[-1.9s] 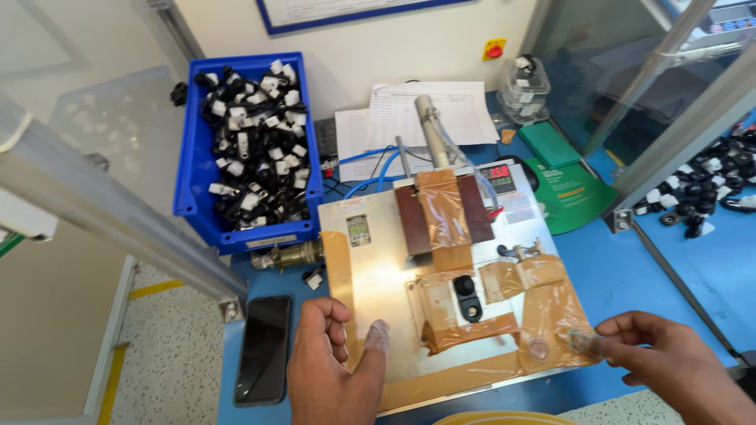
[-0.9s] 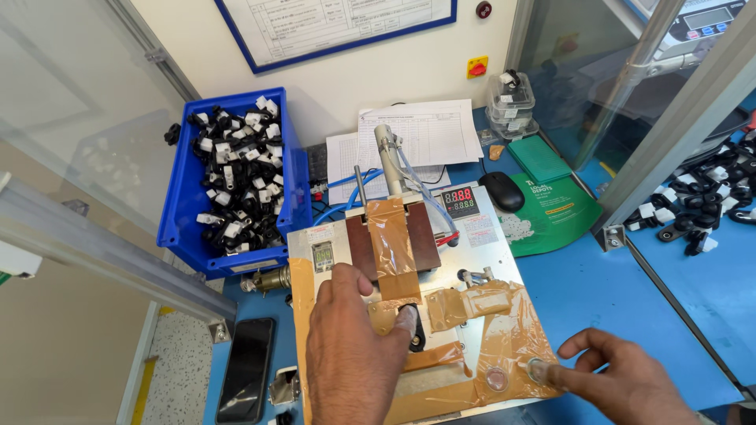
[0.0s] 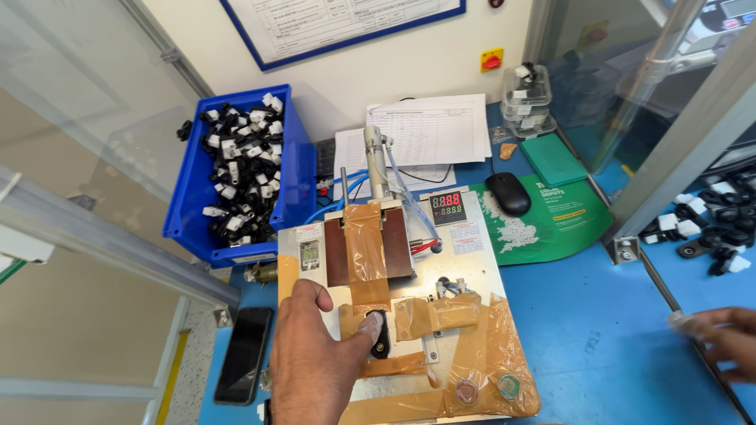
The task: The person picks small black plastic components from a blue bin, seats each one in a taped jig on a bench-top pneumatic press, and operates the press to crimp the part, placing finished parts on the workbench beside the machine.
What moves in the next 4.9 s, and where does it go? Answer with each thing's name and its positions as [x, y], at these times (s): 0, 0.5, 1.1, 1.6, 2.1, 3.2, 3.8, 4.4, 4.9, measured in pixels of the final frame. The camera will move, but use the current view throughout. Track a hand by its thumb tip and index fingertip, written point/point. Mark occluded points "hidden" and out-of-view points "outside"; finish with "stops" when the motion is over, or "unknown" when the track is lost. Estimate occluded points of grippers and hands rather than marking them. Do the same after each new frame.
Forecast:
small black and white plastic component: [379, 335] [379, 335] [379, 335] [379, 335] [379, 335] [260, 297] [214, 133] hidden hidden
small black and white plastic component: hidden hidden [602, 385] [592, 374] [616, 374] [386, 338] [377, 333] stops
left hand: [378, 323]/[327, 307] [374, 325]/[323, 311] [378, 328]/[343, 297] [356, 339]/[332, 318] [369, 351]/[355, 318] [257, 302]/[245, 279] [218, 141]/[210, 131] [306, 388]/[305, 363] [353, 396]/[343, 372]

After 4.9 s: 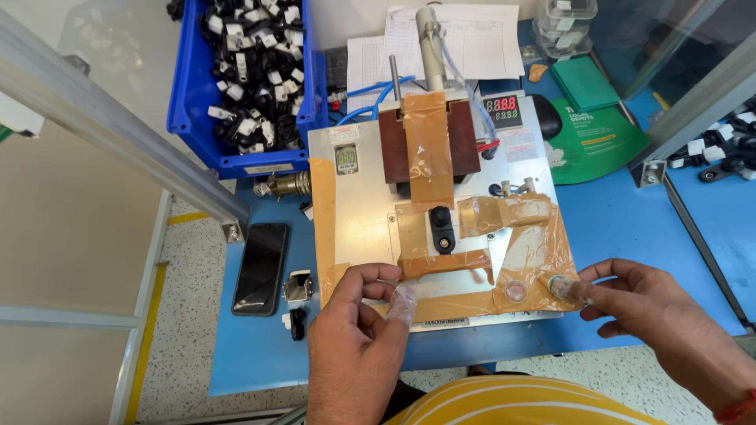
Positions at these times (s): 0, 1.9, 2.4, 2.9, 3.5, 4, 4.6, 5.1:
small black and white plastic component: [442, 229] [442, 229] [442, 229] [442, 229] [445, 228] [453, 238] [324, 253] outside
small black and white plastic component: hidden hidden [618, 278] [591, 279] [637, 287] [552, 300] [445, 232] [445, 233]
left hand: [410, 292]/[394, 272] [433, 219]/[379, 197] [438, 217]/[385, 200] [444, 232]/[402, 219] [451, 234]/[434, 204] [450, 231]/[438, 222] [324, 247]/[310, 227] outside

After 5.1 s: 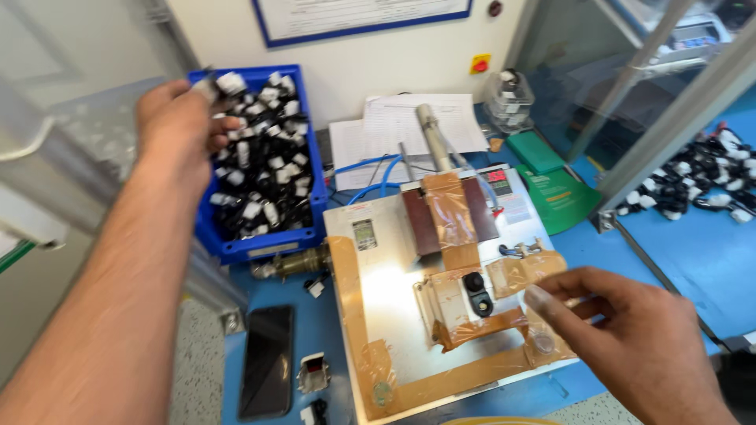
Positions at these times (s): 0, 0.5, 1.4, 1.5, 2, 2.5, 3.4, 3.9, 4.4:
small black and white plastic component: hidden hidden hidden hidden hidden hidden [620, 205] [640, 257] [621, 330]
left hand: [214, 89]/[212, 86] outside/[193, 31] [469, 288]/[418, 278] [469, 286]/[418, 273] [467, 287]/[414, 270] [463, 292]/[414, 276] [454, 293]/[417, 268] [455, 294]/[425, 274] [485, 296]/[465, 279]
right hand: [541, 304]/[550, 296] [589, 347]/[617, 338] [565, 333]/[581, 340] [563, 333]/[582, 340] [555, 338]/[577, 338] [595, 306]/[615, 325] [583, 216]/[583, 194] [635, 253]/[630, 261] [592, 323]/[597, 336]

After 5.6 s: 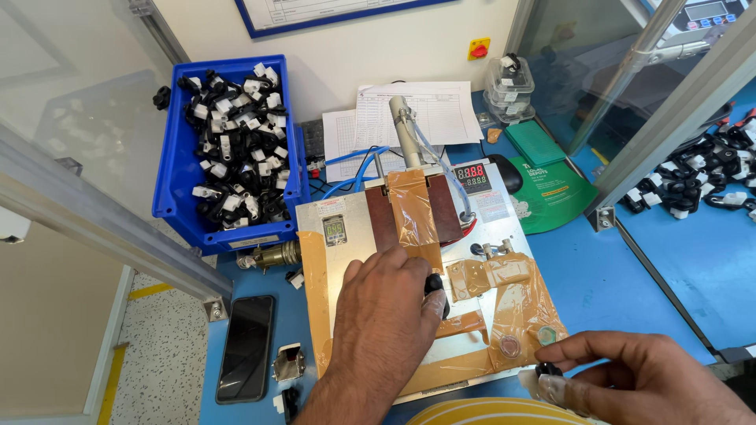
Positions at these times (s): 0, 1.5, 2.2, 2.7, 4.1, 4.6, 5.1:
small black and white plastic component: [542, 380] [437, 298] stops
small black and white plastic component: hidden hidden hidden hidden [630, 243] [581, 340] [613, 321]
left hand: [438, 302]/[425, 286] [366, 290]/[354, 265] [435, 287]/[399, 277] [430, 289]/[391, 290] [423, 291]/[383, 305] [439, 286]/[396, 304] [441, 311]/[420, 291]
right hand: [556, 385]/[550, 363] [575, 339]/[584, 347] [550, 342]/[572, 345] [544, 341]/[571, 349] [606, 254]/[610, 232] [557, 338]/[573, 339] [572, 337]/[603, 311]

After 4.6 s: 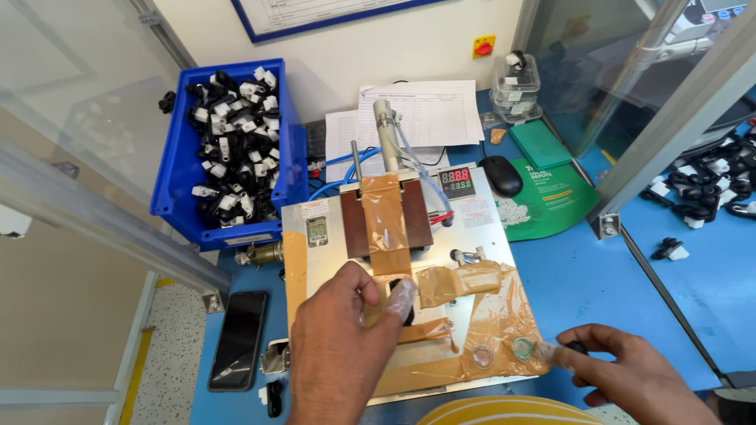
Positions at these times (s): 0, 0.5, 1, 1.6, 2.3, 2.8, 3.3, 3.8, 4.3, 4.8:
small black and white plastic component: [404, 303] [402, 298] [411, 296] [261, 272] [214, 97] hidden hidden hidden hidden hidden
small black and white plastic component: [575, 352] [605, 335] [530, 386] [415, 303] [448, 318] [451, 323] [454, 328] [412, 305] [406, 306] [403, 303]
left hand: [409, 291]/[364, 308] [409, 316]/[390, 295] [416, 303]/[404, 285] [270, 272]/[252, 252] [214, 106]/[178, 84] [340, 364]/[307, 347] [350, 379]/[317, 356] [352, 382]/[313, 366] [323, 342]/[295, 325] [315, 334]/[287, 311]
right hand: [549, 348]/[569, 350] [562, 349]/[600, 323] [549, 392]/[552, 373] [427, 299]/[444, 290] [460, 321]/[485, 305] outside/[539, 351] [460, 333]/[483, 321] [409, 292]/[425, 277] [405, 292]/[424, 281] [531, 308]/[547, 300]

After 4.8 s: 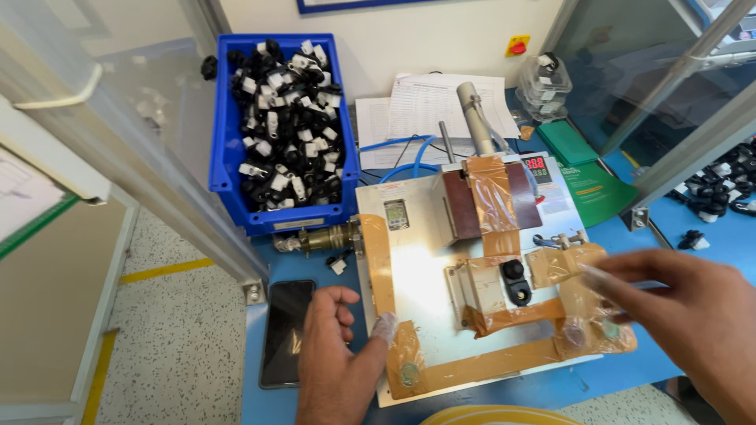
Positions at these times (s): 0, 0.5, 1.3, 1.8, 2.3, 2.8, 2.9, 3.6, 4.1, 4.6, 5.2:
small black and white plastic component: [515, 282] [515, 282] [515, 282] [515, 282] [515, 282] [515, 282] [515, 282] [515, 282] [511, 281] [515, 281] [392, 320]
small black and white plastic component: [692, 241] [692, 241] [692, 241] [692, 241] [663, 245] [630, 291] [624, 327] [637, 320] [633, 341] [598, 334] [528, 287]
left hand: [393, 321]/[354, 298] [459, 296]/[417, 262] [491, 279]/[438, 252] [487, 274]/[431, 251] [482, 278]/[438, 253] [488, 279]/[444, 256] [498, 276]/[455, 251] [489, 302]/[467, 276] [509, 290]/[488, 260] [512, 284]/[497, 275] [391, 321]/[372, 300]
right hand: [599, 291]/[607, 284] [598, 331]/[619, 341] [572, 339]/[585, 330] [597, 311]/[612, 332] [637, 250]/[649, 273] [620, 292]/[608, 281] [605, 319]/[594, 309] [586, 328]/[607, 321] [609, 338]/[602, 325] [593, 337]/[590, 322] [523, 283]/[531, 271]

